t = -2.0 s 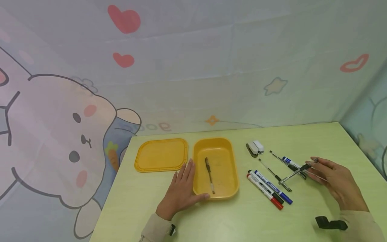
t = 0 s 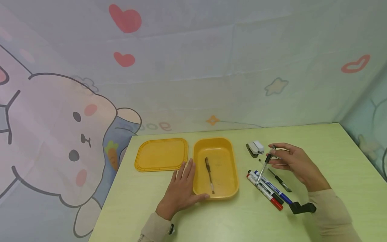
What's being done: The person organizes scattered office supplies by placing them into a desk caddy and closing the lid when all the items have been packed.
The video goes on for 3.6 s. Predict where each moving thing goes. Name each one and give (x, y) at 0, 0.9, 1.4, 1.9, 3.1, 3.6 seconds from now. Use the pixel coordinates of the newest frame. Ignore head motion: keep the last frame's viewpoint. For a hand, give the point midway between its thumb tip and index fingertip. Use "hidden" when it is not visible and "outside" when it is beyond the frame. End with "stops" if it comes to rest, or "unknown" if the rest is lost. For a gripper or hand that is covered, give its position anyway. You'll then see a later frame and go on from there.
clear gel pen with black grip: (265, 166) (251, 167) (245, 168) (240, 168) (233, 170) (231, 171)
right hand: (265, 147) (250, 145) (243, 146) (238, 146) (231, 148) (229, 149)

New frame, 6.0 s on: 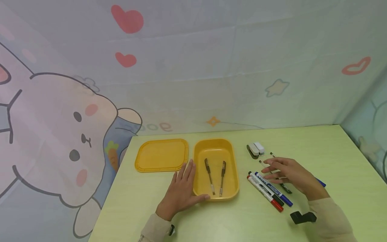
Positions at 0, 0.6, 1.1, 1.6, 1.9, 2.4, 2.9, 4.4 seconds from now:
right hand: (260, 158) (271, 167) (276, 170) (278, 170) (278, 171) (278, 171) (280, 173) (280, 178)

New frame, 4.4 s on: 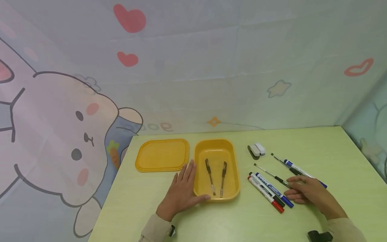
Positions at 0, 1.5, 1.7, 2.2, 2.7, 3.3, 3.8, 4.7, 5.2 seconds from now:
clear gel pen with black grip: (274, 177) (275, 171) (278, 169) (278, 171) (278, 170) (280, 168) (280, 165) (271, 161) (262, 161)
right hand: (281, 179) (281, 177) (283, 175) (284, 171) (284, 169) (286, 166) (286, 163) (276, 156) (267, 152)

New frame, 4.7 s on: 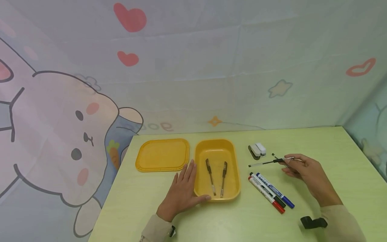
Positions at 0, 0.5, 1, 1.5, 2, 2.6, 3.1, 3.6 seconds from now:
clear gel pen with black grip: (272, 161) (263, 161) (250, 163) (243, 167) (238, 171) (234, 176) (228, 176) (228, 176)
right hand: (277, 156) (268, 152) (254, 150) (246, 152) (238, 152) (234, 156) (237, 162) (247, 164)

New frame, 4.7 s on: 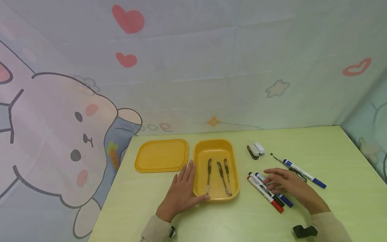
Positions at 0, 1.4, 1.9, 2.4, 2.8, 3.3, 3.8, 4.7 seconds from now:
clear gel pen with black grip: (288, 167) (288, 167) (288, 168) (286, 169) (285, 169) (284, 170) (282, 171) (281, 172)
right hand: (261, 170) (288, 169) (292, 171) (291, 172) stops

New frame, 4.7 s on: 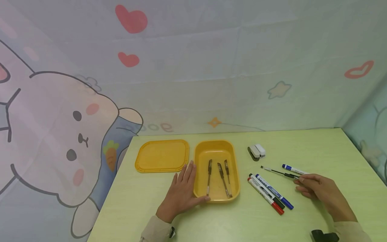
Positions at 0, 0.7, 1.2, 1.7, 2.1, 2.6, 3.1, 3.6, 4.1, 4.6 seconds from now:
clear gel pen with black grip: (282, 173) (283, 173) (285, 174) (287, 173) (288, 172) (286, 169) (282, 168) (278, 166) (270, 163) (259, 163)
right hand: (289, 174) (289, 172) (291, 170) (294, 168) (295, 166) (292, 162) (288, 158) (282, 155) (272, 152) (263, 150)

